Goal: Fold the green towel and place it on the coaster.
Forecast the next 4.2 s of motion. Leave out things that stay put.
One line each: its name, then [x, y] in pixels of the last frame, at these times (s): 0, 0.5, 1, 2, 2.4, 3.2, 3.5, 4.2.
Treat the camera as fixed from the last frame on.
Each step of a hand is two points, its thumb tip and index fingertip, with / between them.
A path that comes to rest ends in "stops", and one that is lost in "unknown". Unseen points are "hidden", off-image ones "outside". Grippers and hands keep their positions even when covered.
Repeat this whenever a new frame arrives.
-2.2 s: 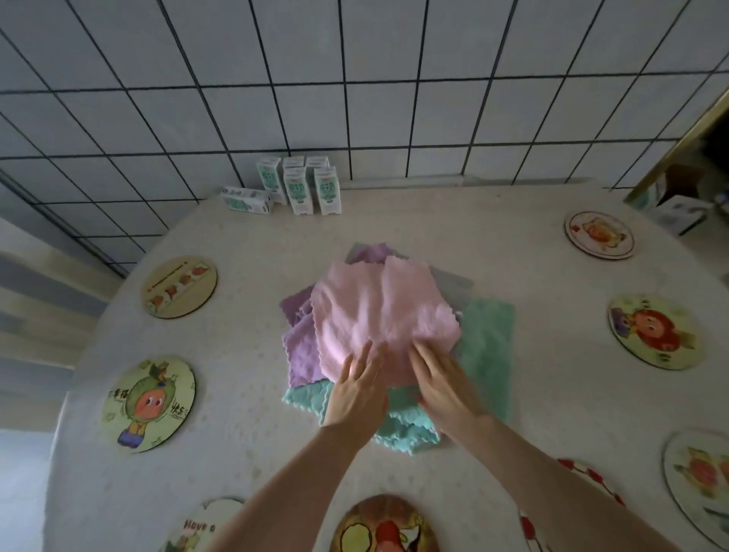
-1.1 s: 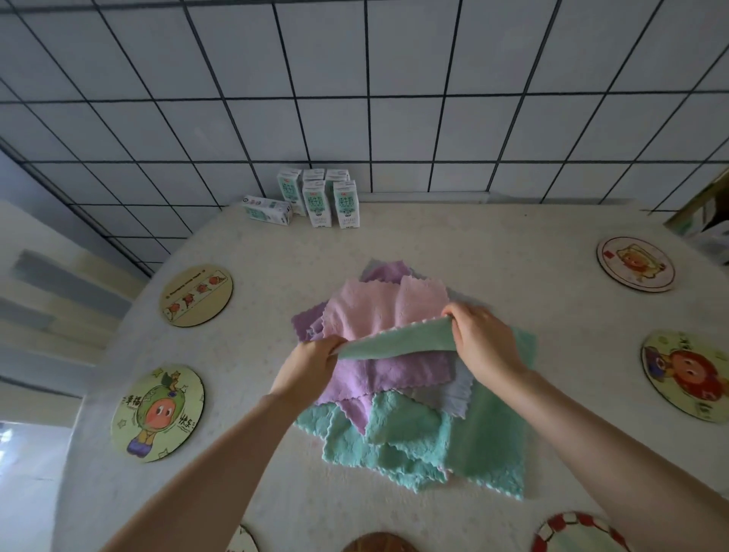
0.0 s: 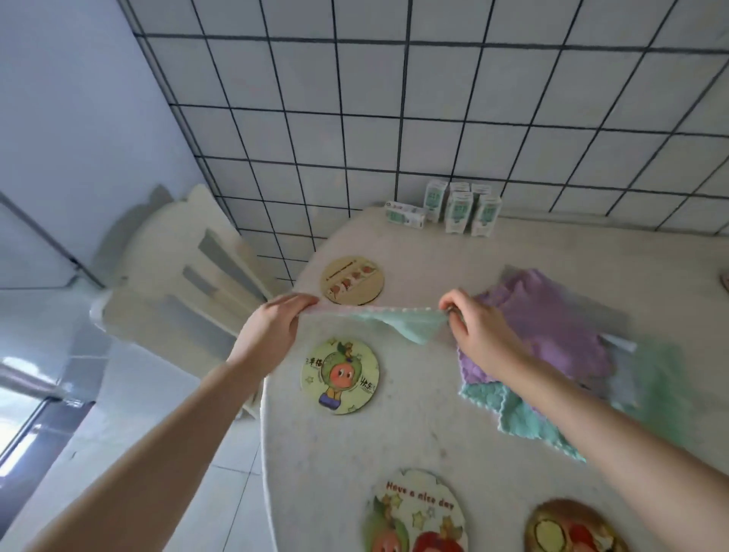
green and pink towel: [387, 319] [358, 428] [367, 447] [367, 418] [367, 418] [367, 424] [368, 424] [352, 453]
left hand: [296, 316]/[313, 300] [288, 507]/[318, 484] [286, 503]/[292, 493] [294, 402]/[295, 404] [284, 398]/[281, 396] [309, 521]/[298, 467] [314, 517]/[298, 464] [394, 511]/[390, 466]
right hand: [452, 315]/[444, 309] [464, 483]/[443, 472] [462, 473]/[454, 461] [434, 385]/[438, 387] [442, 385]/[445, 378] [473, 516]/[434, 465] [452, 473]/[423, 451] [404, 514]/[390, 516]

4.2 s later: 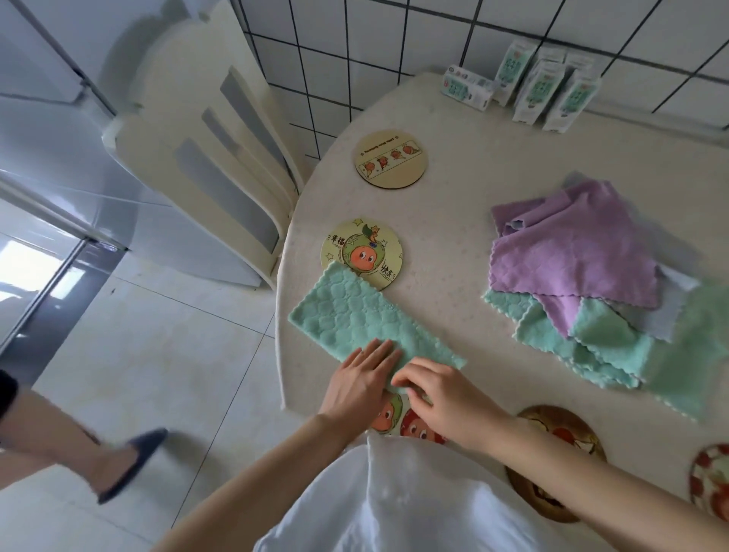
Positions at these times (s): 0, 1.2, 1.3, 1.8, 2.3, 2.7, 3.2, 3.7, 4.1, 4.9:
green and pink towel: [367, 326] [337, 334] [337, 333] [335, 332] [329, 325] [338, 332] [334, 325] [374, 168] [398, 153] [396, 156]
left hand: [396, 383]/[399, 346] [310, 334]/[324, 345] [309, 332]/[318, 345] [284, 332]/[278, 328] [347, 368]/[344, 333] [301, 344]/[296, 327] [302, 331]/[295, 324] [336, 170]/[336, 167] [366, 145]/[361, 139] [366, 170]/[373, 161]
right hand: [408, 386]/[394, 385] [352, 310]/[371, 317] [350, 299]/[363, 307] [346, 291]/[350, 288] [362, 338]/[359, 314] [374, 329]/[381, 313] [373, 327]/[380, 321] [414, 173]/[418, 167] [432, 154]/[436, 153] [478, 218]/[474, 213]

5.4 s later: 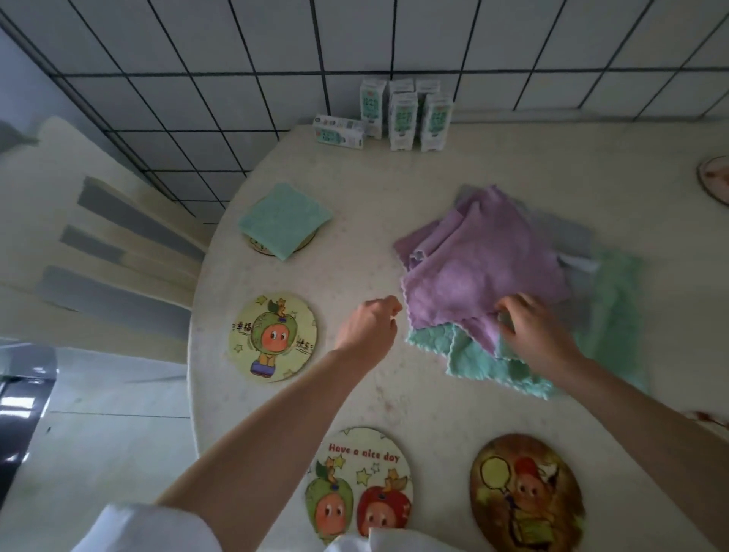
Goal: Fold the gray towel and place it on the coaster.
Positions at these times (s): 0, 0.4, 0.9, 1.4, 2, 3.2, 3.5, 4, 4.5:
gray and purple towel: [484, 259] [473, 257] [464, 239] [439, 226] [328, 256] [351, 401] [347, 393] [348, 395] [343, 388]
left hand: [386, 319]/[398, 306] [463, 320]/[474, 290] [458, 275]/[463, 260] [378, 228]/[398, 225] [224, 302]/[235, 276] [257, 440]/[259, 451] [253, 396]/[257, 405] [251, 388]/[258, 399] [343, 461]/[334, 417]
right hand: [502, 327]/[506, 320] [521, 314]/[517, 302] [514, 247]/[509, 250] [537, 200]/[521, 203] [428, 269]/[405, 251] [424, 390]/[420, 388] [404, 351]/[406, 357] [402, 344]/[418, 360] [397, 424]/[371, 396]

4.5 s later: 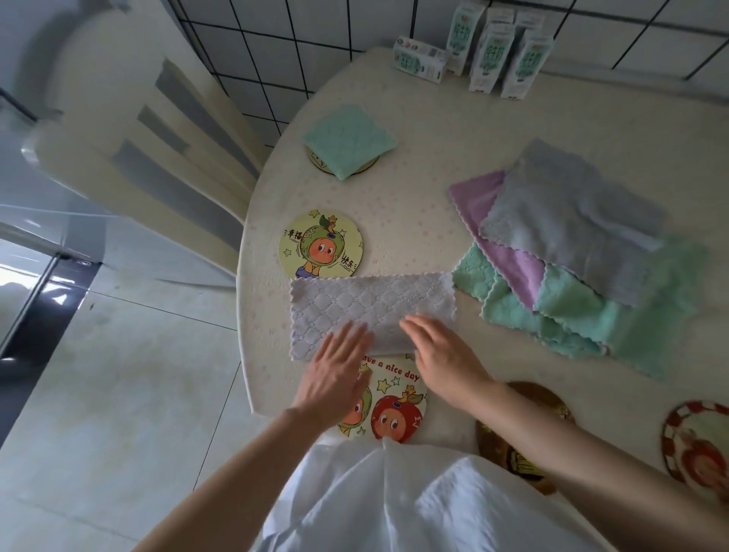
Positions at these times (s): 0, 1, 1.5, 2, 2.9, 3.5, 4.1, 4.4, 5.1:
gray and purple towel: [372, 313] [373, 316] [358, 344] [345, 373] [317, 352] [319, 349] [311, 350] [319, 346] [321, 350]
left hand: [369, 367]/[367, 329] [326, 392]/[312, 350] [356, 406]/[357, 356] [355, 429]/[361, 401] [303, 373]/[307, 379] [285, 357]/[299, 375] [308, 373]/[293, 343] [313, 379]/[299, 339] [269, 344]/[264, 343]
right hand: [425, 347]/[405, 317] [456, 374]/[425, 342] [407, 408]/[379, 392] [406, 384]/[369, 372] [342, 336]/[359, 343] [343, 319]/[353, 328] [331, 345]/[314, 311] [342, 365]/[337, 323] [356, 346]/[370, 336]

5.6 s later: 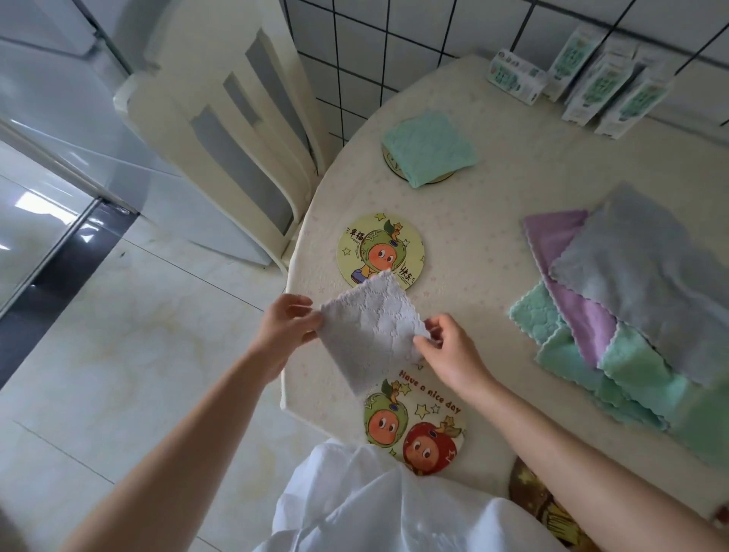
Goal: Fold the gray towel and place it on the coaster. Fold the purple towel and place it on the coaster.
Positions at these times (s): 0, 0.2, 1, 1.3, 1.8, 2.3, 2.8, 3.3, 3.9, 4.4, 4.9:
gray and purple towel: [370, 330] [376, 274] [377, 257] stops
purple and gray towel: [644, 279] [644, 279] [644, 279] [644, 279] [644, 279] [652, 273] [679, 258] [696, 224] [533, 308] [467, 400] [468, 417]
left hand: [321, 318]/[313, 307] [326, 263]/[319, 252] [322, 236]/[317, 228] [371, 234]/[375, 229] [545, 309]/[546, 307] [638, 344]/[652, 325] [636, 282]/[644, 272] [660, 188]/[683, 168] [451, 312]/[473, 293] [364, 443]/[385, 430] [376, 422]/[374, 424]
right hand: [414, 334]/[422, 327] [420, 279]/[428, 274] [441, 281]/[444, 271] [496, 314]/[500, 306] [655, 376]/[651, 370] [692, 373]/[689, 364] outside outside [659, 401]/[644, 371] [553, 522]/[537, 496] [569, 500]/[566, 490]

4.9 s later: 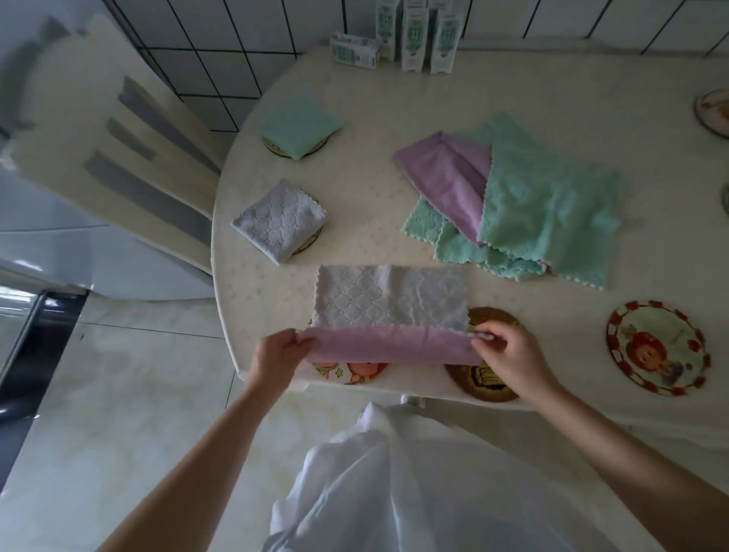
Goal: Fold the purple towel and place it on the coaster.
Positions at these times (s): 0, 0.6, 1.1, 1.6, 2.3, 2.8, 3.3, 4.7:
purple and gray towel: [391, 319] [393, 302] [391, 304] [392, 296] [391, 301] [393, 304] [377, 324] [374, 311]
left hand: [310, 345]/[310, 348] [327, 269]/[327, 271] [320, 278]/[321, 282] [361, 323]/[363, 296] [347, 367]/[336, 334] [362, 355]/[336, 318] [408, 374]/[406, 352] [380, 340]/[393, 345]
right hand: [475, 341]/[471, 335] [461, 275]/[464, 276] [457, 270]/[466, 282] [443, 324]/[424, 294] [481, 362]/[452, 336] [460, 348]/[445, 341] [436, 388]/[428, 382] [408, 286]/[410, 292]

